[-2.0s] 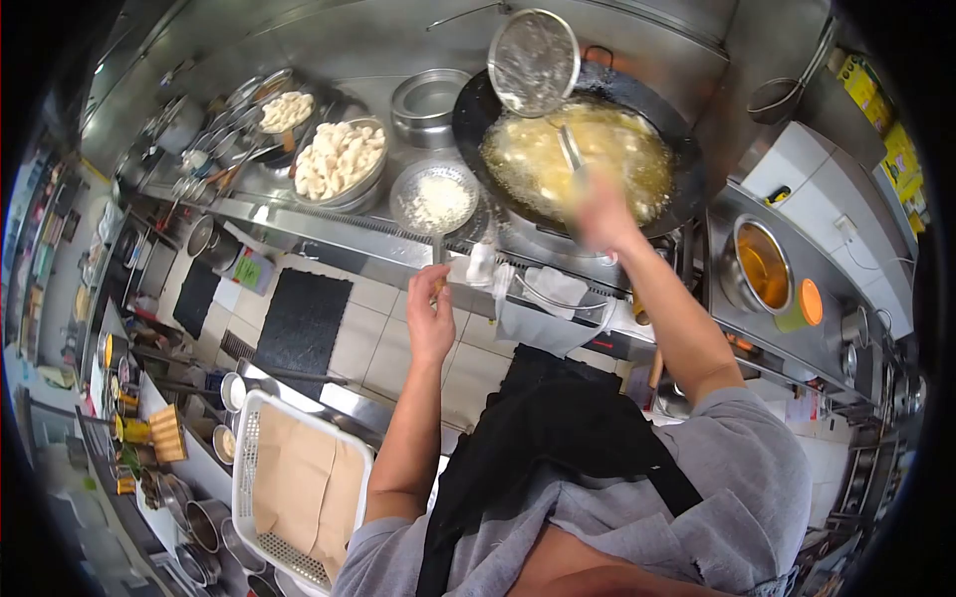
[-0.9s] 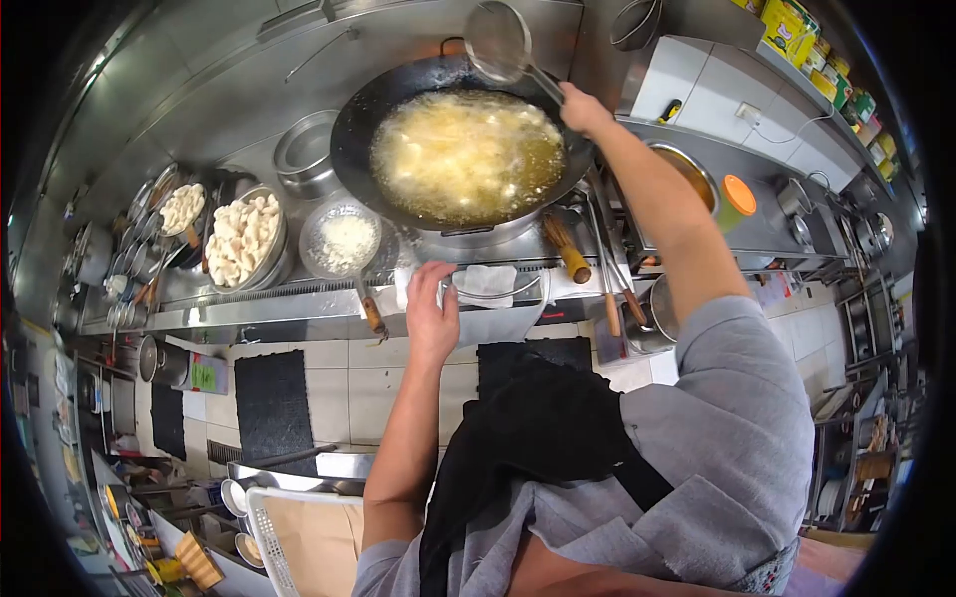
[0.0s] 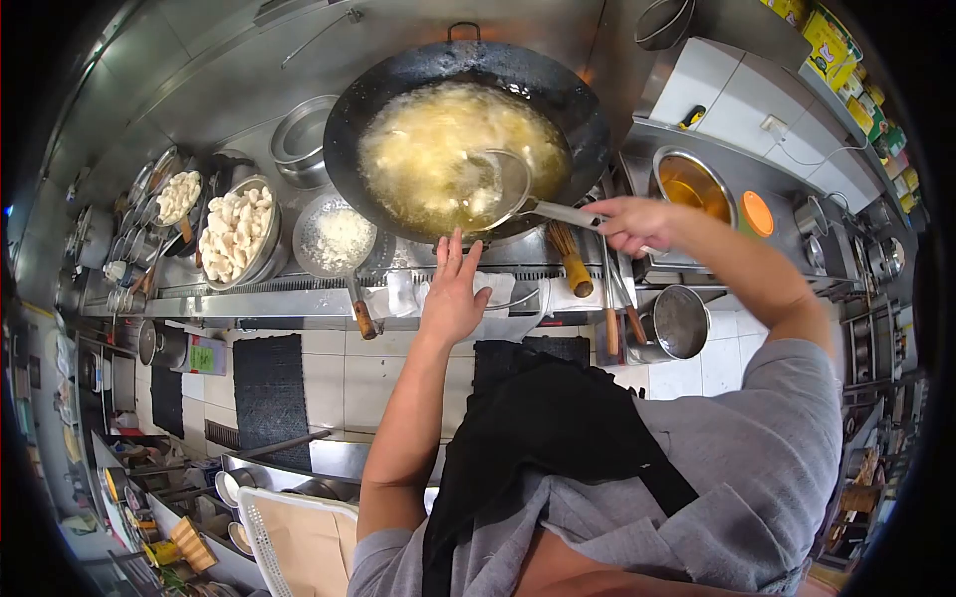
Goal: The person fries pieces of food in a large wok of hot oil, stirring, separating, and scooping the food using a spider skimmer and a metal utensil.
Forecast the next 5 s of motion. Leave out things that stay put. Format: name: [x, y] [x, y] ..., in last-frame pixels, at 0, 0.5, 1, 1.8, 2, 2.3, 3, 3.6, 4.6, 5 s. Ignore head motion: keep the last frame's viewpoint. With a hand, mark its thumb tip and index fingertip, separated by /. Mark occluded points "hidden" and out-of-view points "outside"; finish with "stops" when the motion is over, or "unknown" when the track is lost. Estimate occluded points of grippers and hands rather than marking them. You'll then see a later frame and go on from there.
round metal mesh skimmer: [493, 188] [446, 111] [475, 65] [271, 179] [290, 88] [499, 12] [501, 132] [454, 98] [528, 75] [577, 94]
right hand: [601, 231]/[582, 216] [533, 186]/[521, 174] [542, 149]/[534, 128] [336, 270]/[329, 234] [353, 193]/[357, 151] [578, 106]/[574, 76] [574, 159]/[562, 151] [503, 150]/[503, 145] [568, 161]/[565, 146] [628, 171]/[619, 163]

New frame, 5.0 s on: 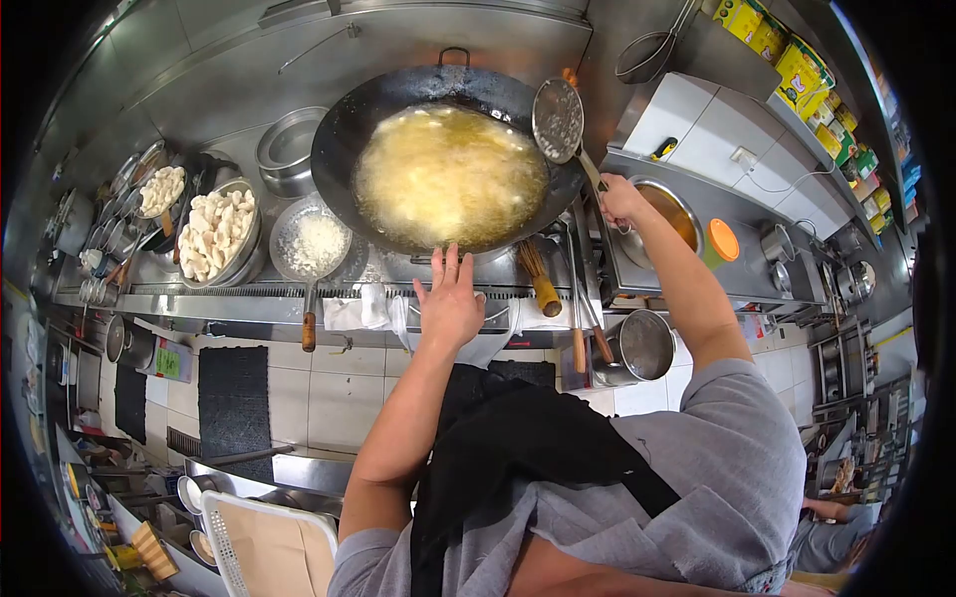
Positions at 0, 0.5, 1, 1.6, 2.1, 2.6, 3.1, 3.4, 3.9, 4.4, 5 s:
round metal mesh skimmer: [557, 121] [503, 129] [508, 116] [502, 97] [509, 91] [327, 116] [283, 186] [334, 53] [540, 129] [528, 158] [490, 175]
left hand: [479, 300]/[465, 257] [479, 297]/[467, 253] [478, 300]/[468, 254] [477, 302]/[469, 256] [474, 302]/[467, 257] [470, 306]/[462, 272] [478, 301]/[468, 282] [471, 304]/[470, 276] [476, 308]/[477, 285] [474, 308]/[476, 286] [472, 309]/[470, 289]
right hand: [600, 195]/[591, 187] [535, 172]/[535, 173] [527, 186]/[529, 184] [526, 187]/[526, 181] [531, 187]/[533, 170] [416, 249]/[408, 213] [332, 274]/[326, 258] [400, 206]/[401, 171] [551, 246]/[560, 222] [541, 277]/[550, 247] [575, 329]/[576, 318]

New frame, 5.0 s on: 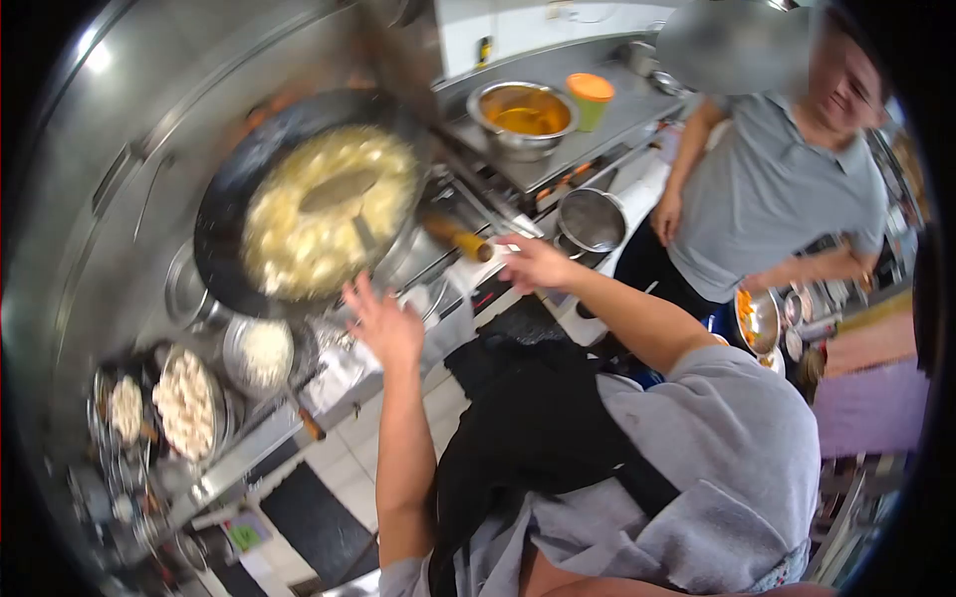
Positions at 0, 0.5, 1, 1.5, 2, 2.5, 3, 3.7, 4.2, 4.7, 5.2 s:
round metal mesh skimmer: [339, 191] [339, 191] [339, 191] [325, 195] [312, 158] [365, 166] [306, 226] [297, 148] [352, 103] [373, 180] [306, 227]
right hand: [504, 258]/[499, 248] [711, 120]/[730, 143] [712, 97]/[726, 121] [396, 271]/[377, 230] [418, 173]/[402, 162] [442, 194]/[430, 187] [377, 260]/[369, 259] [378, 225]/[371, 201] [427, 153]/[420, 145] [439, 185]/[442, 186] [360, 226]/[360, 226]

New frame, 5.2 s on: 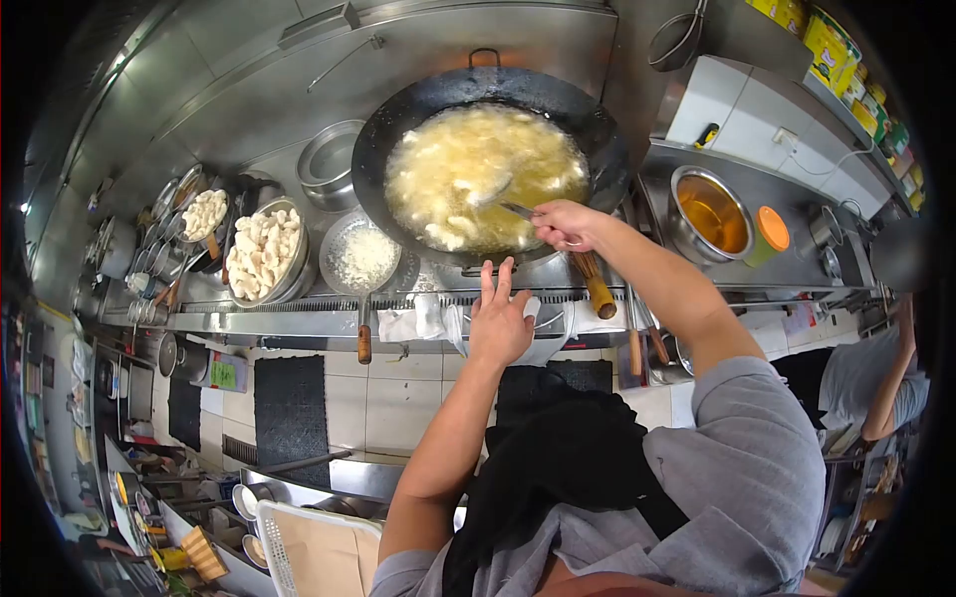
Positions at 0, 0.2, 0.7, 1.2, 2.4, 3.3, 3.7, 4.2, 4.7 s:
round metal mesh skimmer: [481, 187] [456, 164] [508, 125] [547, 115] [312, 200] [570, 85] [565, 147] [460, 179] [483, 143]
left hand: [528, 321]/[528, 295] [529, 318]/[528, 293] [533, 315]/[530, 290] [528, 319]/[527, 297] [434, 405]/[431, 387] [505, 306]/[499, 269] [516, 305]/[504, 261] [517, 304]/[505, 260] [449, 356]/[432, 321]
right hand: [533, 222]/[533, 222] [493, 197]/[495, 196] [547, 182]/[542, 177] [586, 199]/[582, 179] [385, 300]/[374, 267] [641, 153]/[639, 138] [641, 181]/[634, 174] [520, 211]/[518, 209] [523, 210]/[519, 201]

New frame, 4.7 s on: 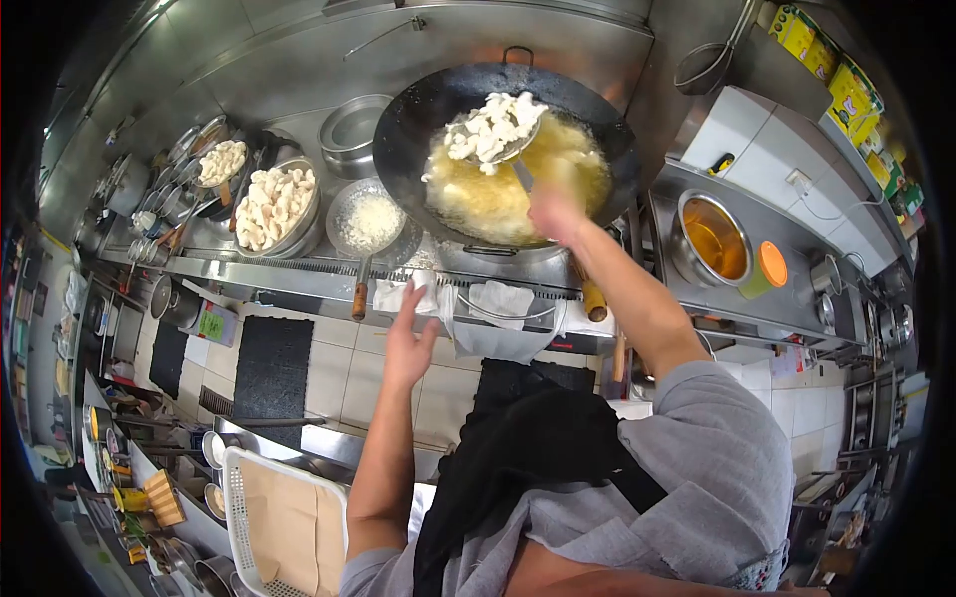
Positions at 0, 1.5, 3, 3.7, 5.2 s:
round metal mesh skimmer: [503, 131] [514, 96] [586, 95] [614, 100] [505, 99]
left hand: [438, 324]/[428, 288] [477, 323]/[464, 276] [476, 300]/[476, 261] [504, 294]/[499, 244] [501, 296]/[496, 247]
right hand: [531, 200]/[529, 191] [549, 198]/[550, 170] [671, 170]/[665, 144] [690, 150]/[676, 130] [564, 176]/[559, 164]

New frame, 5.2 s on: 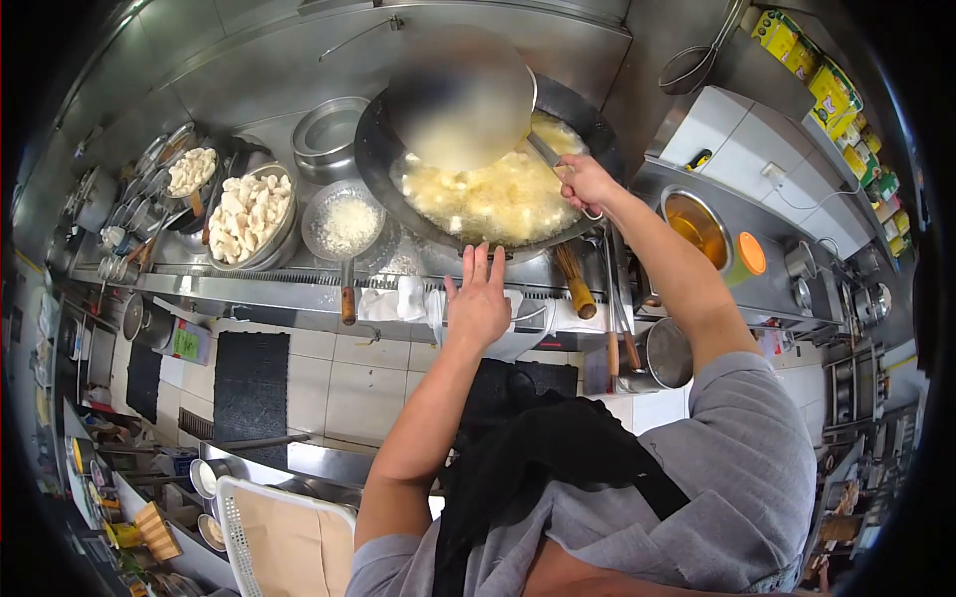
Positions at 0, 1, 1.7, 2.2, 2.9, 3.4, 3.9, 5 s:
round metal mesh skimmer: [499, 99] hidden [587, 79] [583, 176] [482, 162] [505, 114] [551, 116] [421, 62]
left hand: [504, 299]/[496, 250] [385, 387]/[372, 357] [494, 309]/[497, 275] [518, 293]/[513, 250] [518, 297]/[513, 250] [517, 300]/[515, 252] [515, 301]/[515, 253] [418, 338]/[414, 307]
right hand: [559, 176]/[552, 165] [354, 262]/[354, 229] [651, 137]/[643, 116] [676, 205]/[661, 188] [520, 198]/[523, 198] [525, 170]/[524, 168] [567, 187]/[564, 181] [469, 191]/[467, 158]

